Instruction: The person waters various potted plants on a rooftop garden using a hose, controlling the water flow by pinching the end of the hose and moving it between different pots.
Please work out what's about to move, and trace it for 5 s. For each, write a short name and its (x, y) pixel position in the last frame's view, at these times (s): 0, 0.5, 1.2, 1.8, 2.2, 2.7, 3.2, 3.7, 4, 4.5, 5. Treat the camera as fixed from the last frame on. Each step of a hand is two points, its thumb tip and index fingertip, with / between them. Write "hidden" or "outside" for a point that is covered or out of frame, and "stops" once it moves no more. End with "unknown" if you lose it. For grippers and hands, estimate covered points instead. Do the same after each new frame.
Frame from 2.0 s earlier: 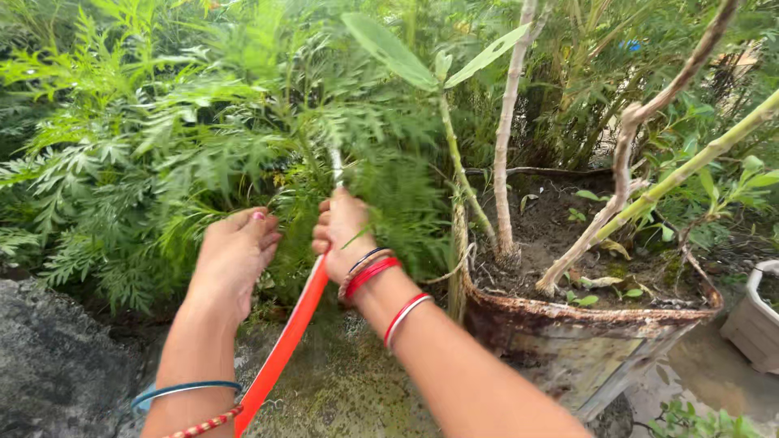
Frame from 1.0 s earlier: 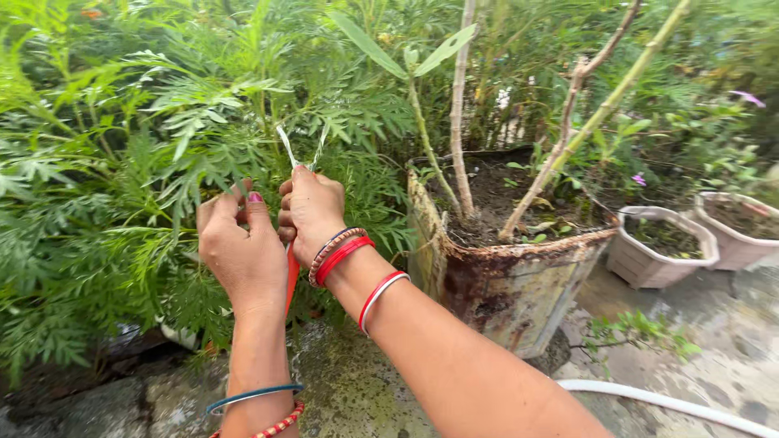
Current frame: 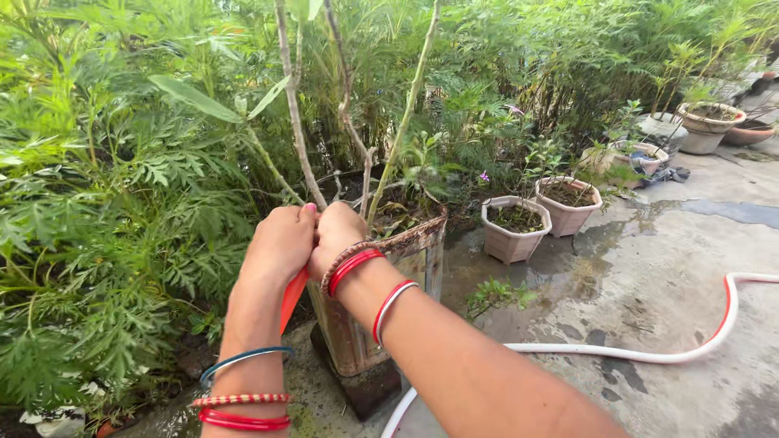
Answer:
orange and white garden hose: (293, 294) (285, 282) (300, 282) (298, 284) (282, 288) (273, 294) (288, 310) (296, 290) (306, 305) (297, 309) (280, 306)
left hand: (311, 205)/(316, 222) (303, 188)/(300, 212) (315, 188)/(309, 210) (313, 190)/(308, 214) (299, 189)/(293, 213) (289, 197)/(278, 222) (272, 199)/(275, 236) (266, 187)/(266, 198) (212, 175)/(218, 191) (148, 159)/(152, 176) (179, 173)/(188, 189)
right hand: (324, 212)/(315, 208) (313, 198)/(298, 192) (322, 195)/(317, 193) (321, 194)/(317, 195) (308, 198)/(300, 195) (294, 204)/(289, 200) (272, 201)/(277, 207) (303, 173)/(300, 176) (257, 201)/(256, 207) (242, 205)/(239, 211) (244, 203)/(239, 210)

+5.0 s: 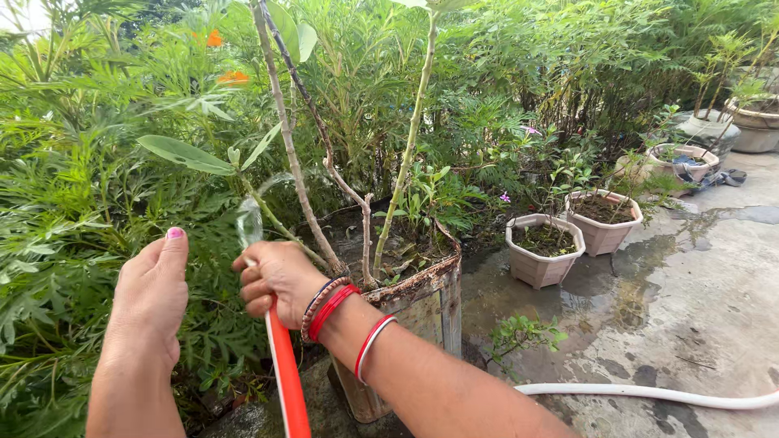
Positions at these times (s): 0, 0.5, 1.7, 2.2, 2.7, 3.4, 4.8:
orange and white garden hose: (285, 365) (279, 362) (261, 383) (248, 423) outside (128, 414) outside
left hand: (173, 231)/(187, 243) (173, 234)/(192, 251) (157, 251)/(180, 276) (89, 272)/(119, 282) (17, 314)/(62, 309) outside outside
right hand: (244, 253)/(240, 261) (256, 250)/(252, 254) (225, 269)/(221, 275) (161, 309)/(163, 321) (67, 303)/(59, 323) outside outside

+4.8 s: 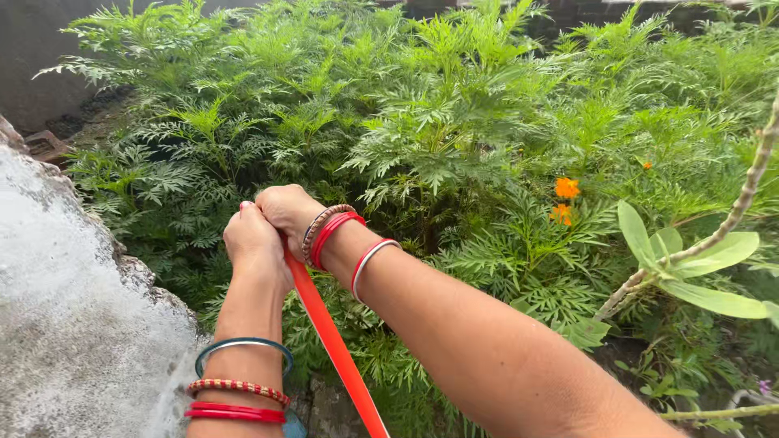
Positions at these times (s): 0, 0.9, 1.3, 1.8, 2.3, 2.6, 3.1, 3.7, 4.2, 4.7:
orange and white garden hose: (326, 328) (263, 280) (283, 284) (288, 294) (324, 269) (339, 266) (346, 266) (311, 243) (296, 199) (332, 207)
left hand: (246, 203)/(273, 208) (163, 118)/(195, 125) (183, 119)/(224, 131) (230, 152)/(265, 164) (240, 117)/(287, 127) (275, 103)/(330, 120) (201, 125)/(263, 122) (184, 101)/(258, 108) (124, 17)/(215, 42) (182, 38)/(264, 56)
right hand: (251, 207)/(256, 216) (182, 129)/(185, 139) (202, 124)/(201, 140) (254, 146)/(245, 164) (280, 124)/(269, 138) (332, 112)/(318, 119) (263, 117)/(257, 129) (258, 94)/(259, 103) (218, 29)/(220, 37) (267, 52)/(268, 60)

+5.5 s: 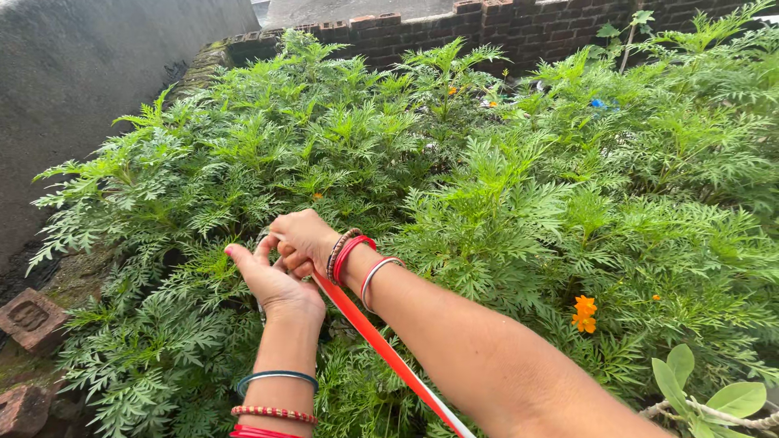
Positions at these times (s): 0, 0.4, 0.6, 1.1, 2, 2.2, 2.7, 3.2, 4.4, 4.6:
orange and white garden hose: (369, 332) (396, 340) (408, 345) (395, 357) (376, 387) (379, 388) (383, 379) (381, 371) (399, 368) (400, 361)
left hand: (223, 249)/(274, 240) (271, 239)/(323, 234) (284, 259)/(333, 249) (305, 271)/(345, 255) (319, 307)/(349, 298) (333, 311)/(355, 303) (372, 331)/(382, 330) (361, 328)/(378, 329) (373, 328)/(389, 326) (370, 328)/(384, 323)
right hand: (273, 227)/(276, 240) (322, 229)/(321, 239) (333, 244)/(334, 255) (347, 249)/(346, 259) (350, 297)/(344, 304) (352, 298)/(350, 305) (363, 288)/(357, 298) (358, 295)/(360, 300) (390, 290)/(386, 293) (394, 284)/(390, 290)

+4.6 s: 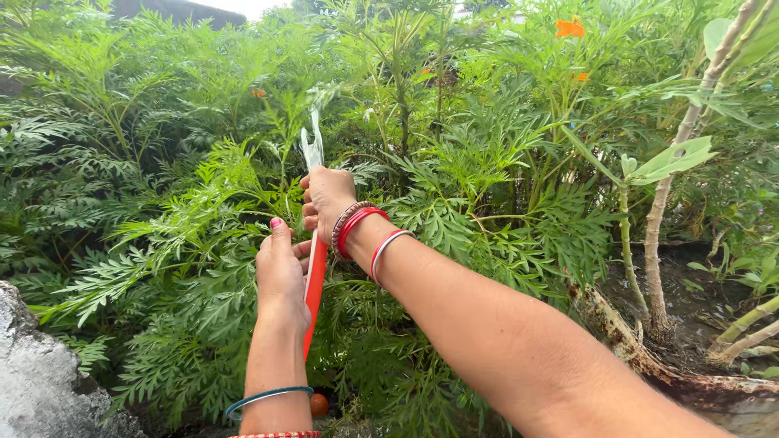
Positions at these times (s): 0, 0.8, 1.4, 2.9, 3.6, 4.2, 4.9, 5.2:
orange and white garden hose: (316, 280) (292, 258) (309, 251) (314, 253) (319, 295) (338, 316) (358, 342) (388, 354)
left hand: (273, 222)/(296, 228) (225, 227)/(255, 229) (255, 215)/(283, 221) (230, 219)/(258, 219) (234, 214)/(262, 216) (240, 210)/(268, 214) (225, 216)/(253, 222) (223, 217)/(253, 223)
right hand: (311, 175)/(305, 182) (297, 135)/(290, 141) (305, 136)/(297, 142) (328, 145)/(322, 149) (280, 181)/(277, 189) (320, 194)/(313, 204) (351, 222)/(348, 228) (320, 254)/(317, 265)

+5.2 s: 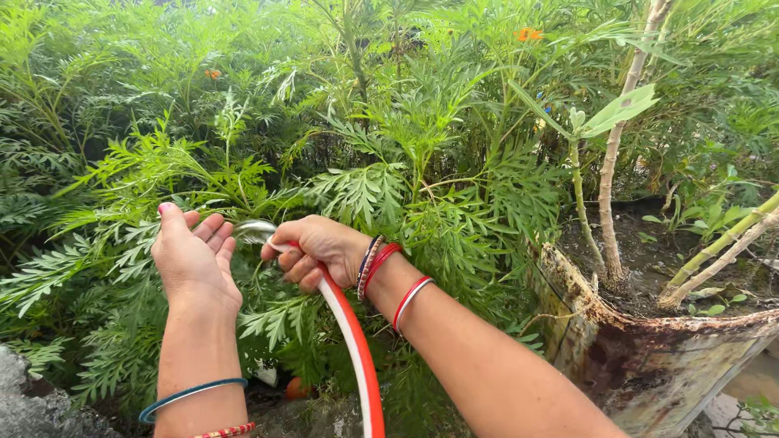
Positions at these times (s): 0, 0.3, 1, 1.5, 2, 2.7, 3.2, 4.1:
orange and white garden hose: (353, 335) (321, 314) (337, 309) (339, 304) (352, 297) (357, 309) (351, 280) (369, 303)
left hand: (159, 207)/(198, 212) (174, 206)/(209, 211) (208, 203)/(238, 209) (233, 198)/(261, 206) (244, 203)/(269, 211) (231, 210)/(256, 216) unknown
right hand: (273, 239)/(271, 251) (340, 189)/(330, 194) (322, 178)/(316, 186) (334, 180)/(326, 184) (343, 180)/(335, 185) (318, 196)/(312, 205) (391, 158)/(378, 166) (343, 186)/(335, 195)

